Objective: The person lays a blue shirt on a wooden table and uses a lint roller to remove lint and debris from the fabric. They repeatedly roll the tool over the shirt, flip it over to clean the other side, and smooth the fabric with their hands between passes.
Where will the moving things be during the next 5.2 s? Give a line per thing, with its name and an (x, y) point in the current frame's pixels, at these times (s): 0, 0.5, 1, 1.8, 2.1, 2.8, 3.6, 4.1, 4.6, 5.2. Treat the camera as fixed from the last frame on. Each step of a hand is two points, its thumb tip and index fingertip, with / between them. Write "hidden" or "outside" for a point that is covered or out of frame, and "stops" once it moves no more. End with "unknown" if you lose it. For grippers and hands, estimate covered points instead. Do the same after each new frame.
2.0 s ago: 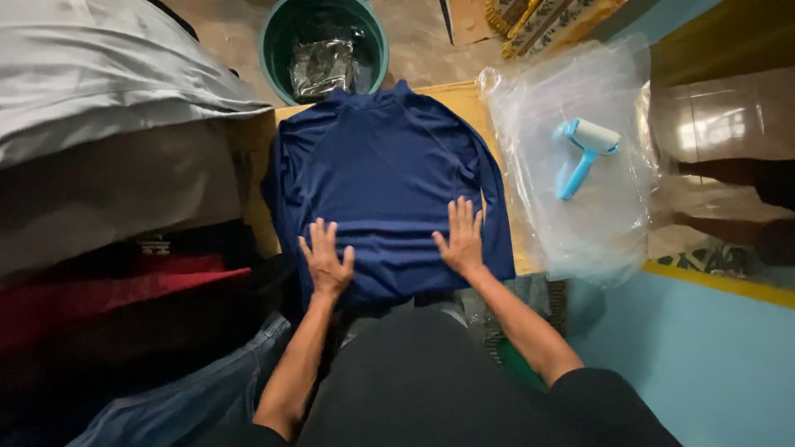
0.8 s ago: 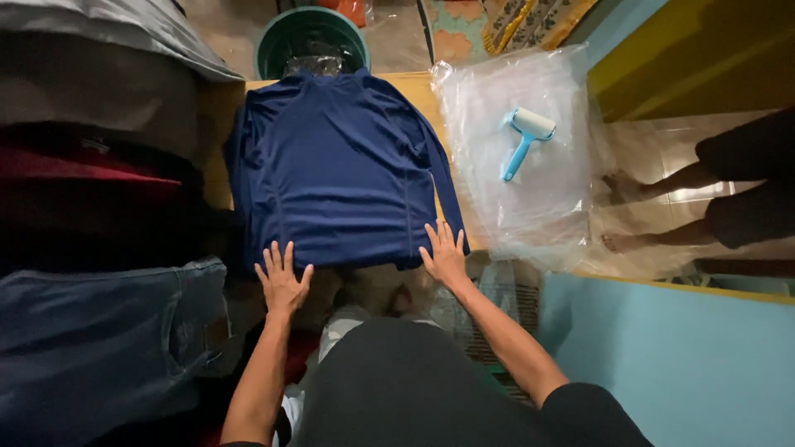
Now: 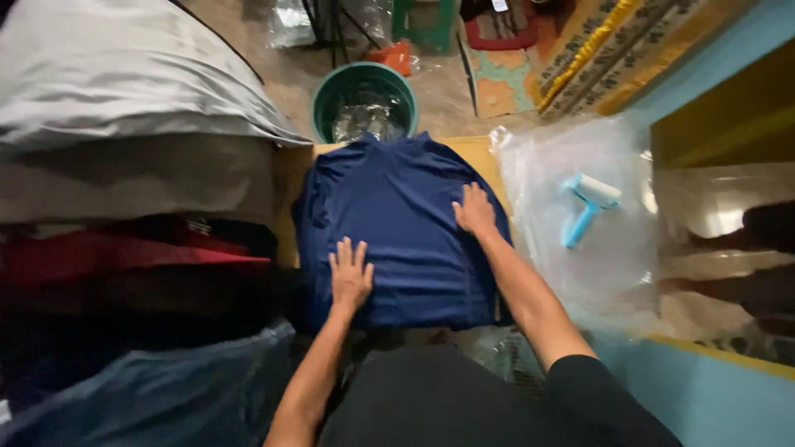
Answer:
blue and white lint roller: (588, 205) (588, 205) (588, 205) (588, 205) (588, 205) (588, 205) (588, 205) (587, 204) (588, 200) (407, 196)
left hand: (370, 266)/(362, 243) (370, 272)/(362, 248) (364, 261)/(348, 236) (371, 262)/(349, 240) (372, 254)/(355, 232) (366, 228)/(350, 202) (372, 253)/(354, 226) (410, 273)/(397, 244) (412, 269)/(398, 242) (409, 215)/(409, 210)
right hand: (452, 204)/(466, 186) (446, 194)/(466, 170) (451, 219)/(477, 182) (446, 238)/(460, 213) (451, 242)/(468, 218) (438, 201)/(460, 176) (448, 272)/(465, 243) (552, 229)/(586, 206) (565, 222)/(581, 223) (424, 256)/(426, 234)

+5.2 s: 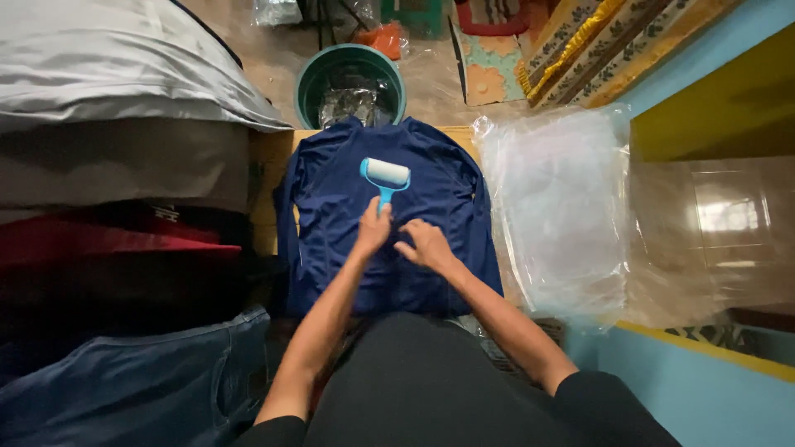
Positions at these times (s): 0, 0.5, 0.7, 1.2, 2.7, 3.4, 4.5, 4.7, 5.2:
blue and white lint roller: (385, 186) (344, 216) (384, 213) (342, 206) (351, 183) (354, 212) (335, 219) (345, 219) (352, 221)
left hand: (387, 205)/(387, 200) (340, 216)/(337, 219) (374, 211)/(370, 213) (336, 209)/(330, 209) (350, 198)/(342, 190) (349, 221)/(340, 217) (340, 232)/(333, 239) (344, 231)/(337, 239) (354, 238)/(346, 245)
right hand: (400, 246)/(402, 225) (423, 239)/(438, 209) (421, 238)/(433, 189) (425, 238)/(444, 186) (425, 244)/(445, 188) (424, 243)/(446, 188) (423, 246)/(449, 195) stops

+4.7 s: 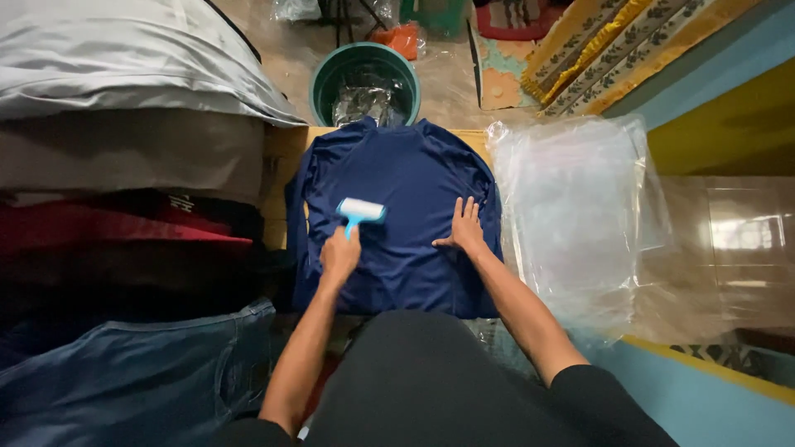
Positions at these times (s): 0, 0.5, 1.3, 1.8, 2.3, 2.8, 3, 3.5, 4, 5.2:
navy blue long-sleeve shirt: (395, 220) (395, 220) (395, 220) (398, 221) (398, 221) (396, 210) (395, 204) (395, 207) (398, 205) (395, 216)
blue and white lint roller: (356, 219) (363, 221) (350, 232) (351, 195) (353, 217) (353, 200) (352, 186) (359, 212) (359, 212) (367, 230)
left hand: (354, 229)/(347, 237) (364, 238)/(355, 244) (357, 254)/(344, 254) (358, 218)/(346, 214) (359, 241)/(348, 237) (361, 224)/(351, 219) (357, 209)/(348, 203) (362, 239)/(352, 235) (363, 237)/(355, 234) (360, 257)/(356, 242)
right hand: (433, 248)/(461, 199) (432, 248)/(460, 199) (431, 251)/(453, 217) (424, 232)/(449, 192) (428, 251)/(444, 216) (427, 231)/(441, 197) (430, 215)/(441, 180) (431, 231)/(443, 203) (433, 225)/(452, 197) (430, 251)/(448, 222)

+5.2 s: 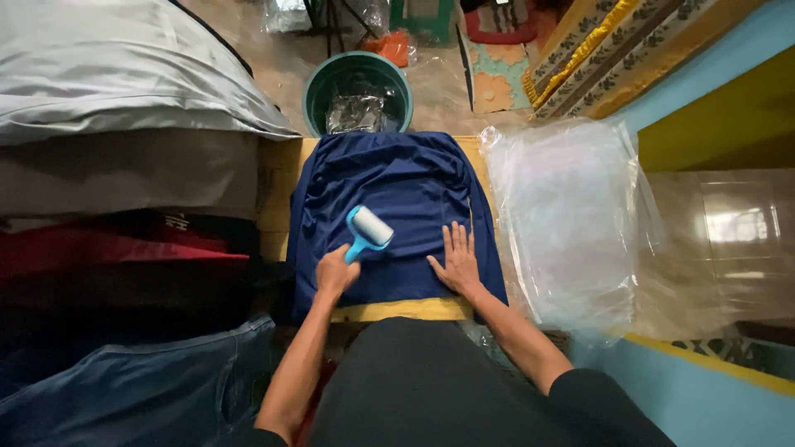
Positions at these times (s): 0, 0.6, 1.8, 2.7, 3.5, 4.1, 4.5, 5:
navy blue long-sleeve shirt: (391, 221) (391, 221) (392, 227) (386, 230) (384, 230) (384, 230) (383, 231) (360, 231)
blue and white lint roller: (364, 236) (349, 265) (347, 219) (360, 235) (383, 189) (388, 194) (354, 211) (316, 196)
left hand: (358, 263)/(352, 248) (346, 261)/(330, 270) (344, 238)/(335, 245) (361, 252)/(346, 262) (374, 205)/(371, 195) (375, 209)/(376, 196) (347, 234)/(340, 230) (325, 218)/(317, 225)
right hand: (428, 255)/(445, 225) (441, 247)/(454, 223) (431, 223)/(441, 213) (433, 232)/(441, 214) (414, 236)/(426, 190) (414, 237)/(426, 191) (451, 194)/(463, 171) (435, 197)/(443, 197)

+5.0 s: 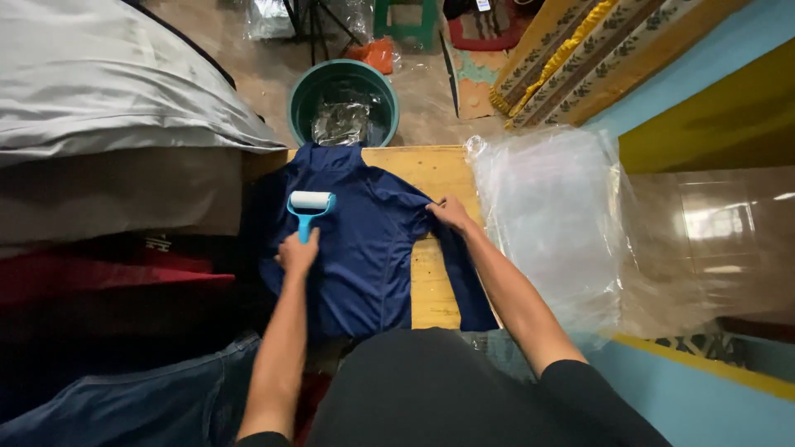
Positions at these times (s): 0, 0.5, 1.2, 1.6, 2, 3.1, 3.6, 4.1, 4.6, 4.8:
blue and white lint roller: (307, 212) (377, 217) (321, 210) (315, 221) (329, 207) stops
left hand: (316, 230)/(308, 237) (386, 230)/(373, 231) (331, 228)/(328, 239) (330, 236)/(305, 230) (364, 251)/(339, 241) (383, 228)/(380, 230) (400, 234)/(383, 217) (398, 238)/(391, 240) (393, 259)/(382, 249) (384, 250)/(376, 242)
right hand: (425, 206)/(434, 206) (437, 188)/(442, 191) (442, 190)/(442, 193) (387, 229)/(385, 227) (397, 240)/(405, 228) (437, 175)/(437, 179) (420, 213)/(426, 225) (414, 194)/(411, 200) (421, 190)/(418, 198) (421, 196)/(417, 204)

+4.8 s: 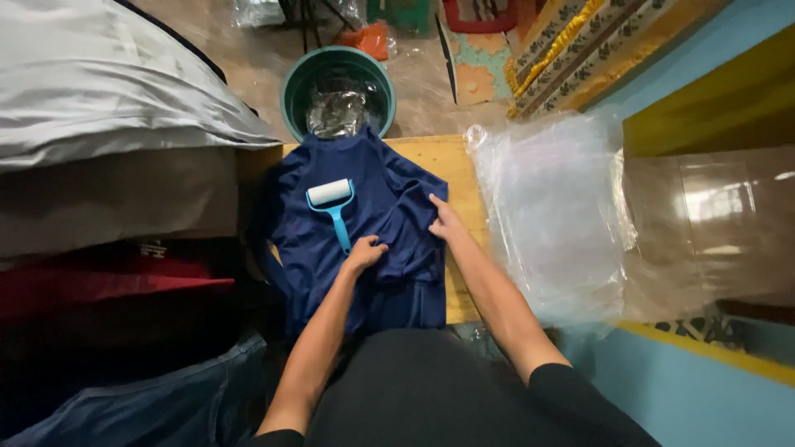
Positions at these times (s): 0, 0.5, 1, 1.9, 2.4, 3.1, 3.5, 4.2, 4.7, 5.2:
left hand: (390, 246)/(381, 237) (408, 272)/(403, 263) (414, 178)/(405, 197) (394, 231)/(374, 214) (401, 236)/(392, 233) (396, 263)/(393, 269) (386, 239)/(383, 237) (367, 231)/(373, 238) (379, 246)/(372, 237) (388, 284)/(375, 277)
right hand: (426, 189)/(421, 197) (433, 155)/(428, 159) (420, 181)/(411, 189) (412, 208)/(431, 196) (419, 191)/(424, 201) (407, 232)/(399, 231) (395, 235)/(402, 239) (386, 278)/(394, 284) (382, 281)/(389, 277) (390, 303)/(404, 306)

